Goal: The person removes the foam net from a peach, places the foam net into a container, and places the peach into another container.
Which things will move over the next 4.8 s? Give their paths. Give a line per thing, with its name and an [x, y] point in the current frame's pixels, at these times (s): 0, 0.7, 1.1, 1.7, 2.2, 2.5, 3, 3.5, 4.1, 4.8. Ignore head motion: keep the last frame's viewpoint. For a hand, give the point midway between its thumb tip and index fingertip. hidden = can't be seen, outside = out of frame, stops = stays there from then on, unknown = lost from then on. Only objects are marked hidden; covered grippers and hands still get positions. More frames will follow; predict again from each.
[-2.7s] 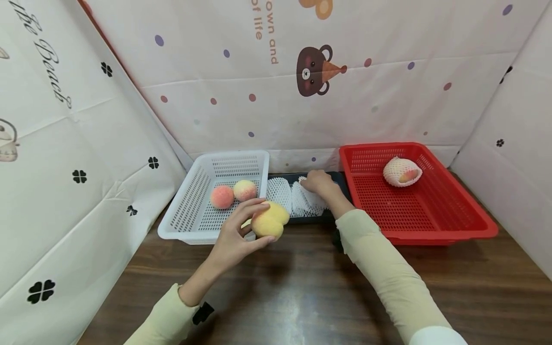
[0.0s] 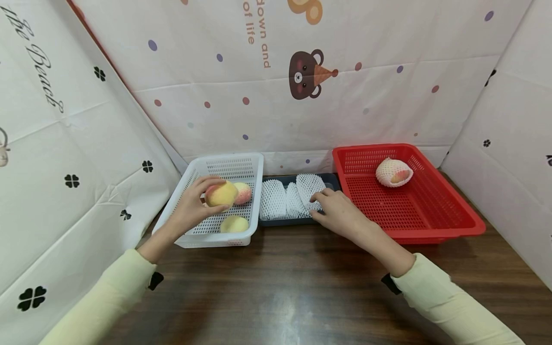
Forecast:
yellow peach with red blush: [222, 196] [213, 198] [210, 208] [208, 218] [209, 222] stops
left hand: [226, 196] [218, 198] [214, 211] [214, 221] [214, 223] [217, 211] [247, 208] [277, 218] [326, 220] [348, 208]
right hand: [313, 208] [302, 207] [296, 208] [295, 210] [299, 208] [306, 204] [331, 198] [353, 200] [374, 196] [389, 189]

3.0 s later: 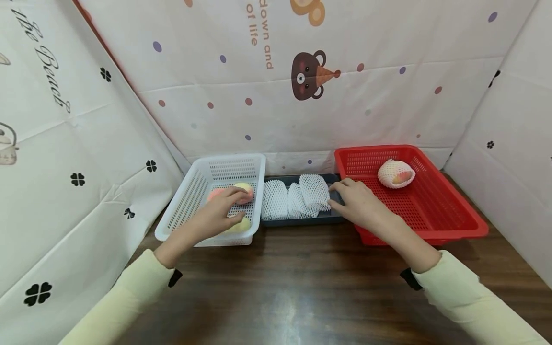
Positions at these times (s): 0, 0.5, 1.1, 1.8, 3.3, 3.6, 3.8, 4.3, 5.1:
yellow peach with red blush: [396, 174] [396, 174] [396, 174] [396, 174] [396, 174] [396, 174] [384, 174] [382, 174] [392, 174]
white foam net: [394, 173] [394, 173] [394, 173] [394, 173] [394, 173] [394, 173] [381, 174] [379, 174] [389, 174]
left hand: [248, 208] [278, 218] [327, 220] [349, 208] [360, 209] stops
right hand: [333, 199] [355, 201] [375, 196] [391, 190] unknown

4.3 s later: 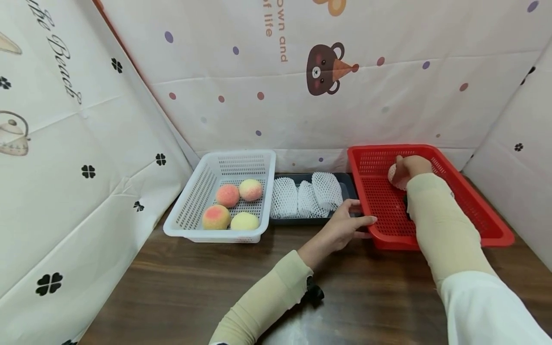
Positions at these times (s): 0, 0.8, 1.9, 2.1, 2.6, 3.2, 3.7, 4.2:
yellow peach with red blush: [400, 175] [410, 176] [411, 176] [408, 181] [391, 197] [365, 208] [331, 227] [317, 246]
white foam net: [398, 175] [408, 176] [411, 176] [409, 181] [393, 197] [366, 210] [332, 228] [318, 247]
left hand: [375, 212] [377, 212] [377, 212] [377, 211] [364, 207] [329, 216] [313, 220] [311, 241]
right hand: [404, 168] [405, 171] [407, 178] [404, 184] [386, 202] [362, 214] [328, 230] [315, 248]

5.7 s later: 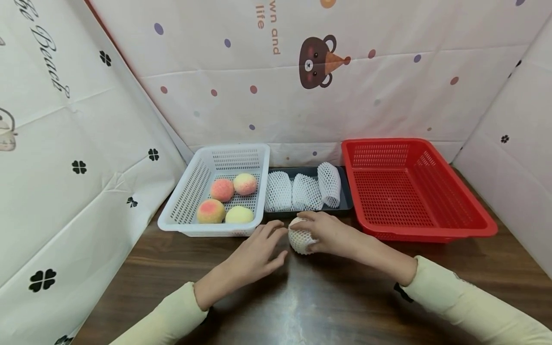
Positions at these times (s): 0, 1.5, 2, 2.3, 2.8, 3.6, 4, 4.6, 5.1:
white foam net: [303, 237] [323, 198] [312, 164] [308, 163] [306, 163] [307, 177] stops
right hand: [302, 241] [331, 191] [317, 156] [310, 150] [305, 156] [299, 190] [302, 188] [310, 215] [319, 230]

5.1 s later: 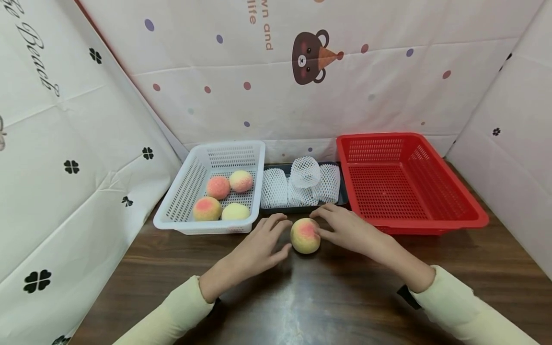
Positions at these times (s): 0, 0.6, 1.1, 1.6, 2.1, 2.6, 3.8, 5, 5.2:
white foam net: [304, 173] [304, 173] [304, 173] [303, 173] [309, 183] [309, 216] [303, 215] [304, 237] [302, 234]
left hand: [291, 236] [296, 235] [296, 235] [299, 234] [292, 227] [312, 219] [310, 225] [289, 220] [291, 218]
right hand: [314, 226] [318, 230] [315, 232] [309, 179] [319, 167] [307, 196] [319, 219] [323, 226] [322, 224]

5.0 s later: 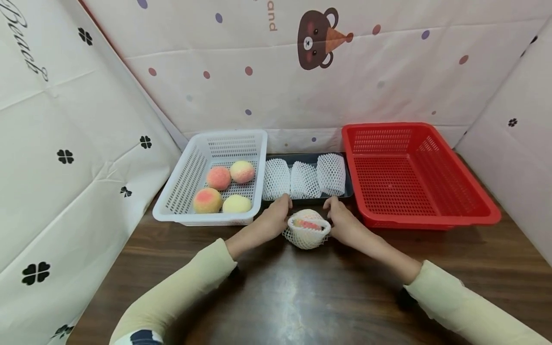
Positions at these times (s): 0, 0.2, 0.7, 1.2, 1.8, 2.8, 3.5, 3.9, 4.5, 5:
yellow peach with red blush: [307, 229] [305, 227] [308, 226] [308, 226] [308, 232] [320, 195] [321, 194] [314, 194] [290, 191] [267, 187]
white foam net: [307, 232] [305, 228] [308, 227] [308, 227] [308, 233] [321, 197] [324, 201] [319, 201] [336, 189] [338, 172]
left hand: [292, 214] [294, 212] [288, 218] [282, 225] [284, 227] [293, 200] [313, 202] [314, 202] [293, 195] [271, 191]
right hand: [327, 220] [327, 219] [331, 212] [295, 216] [300, 234] [313, 196] [316, 192] [312, 190] [332, 180] [340, 165]

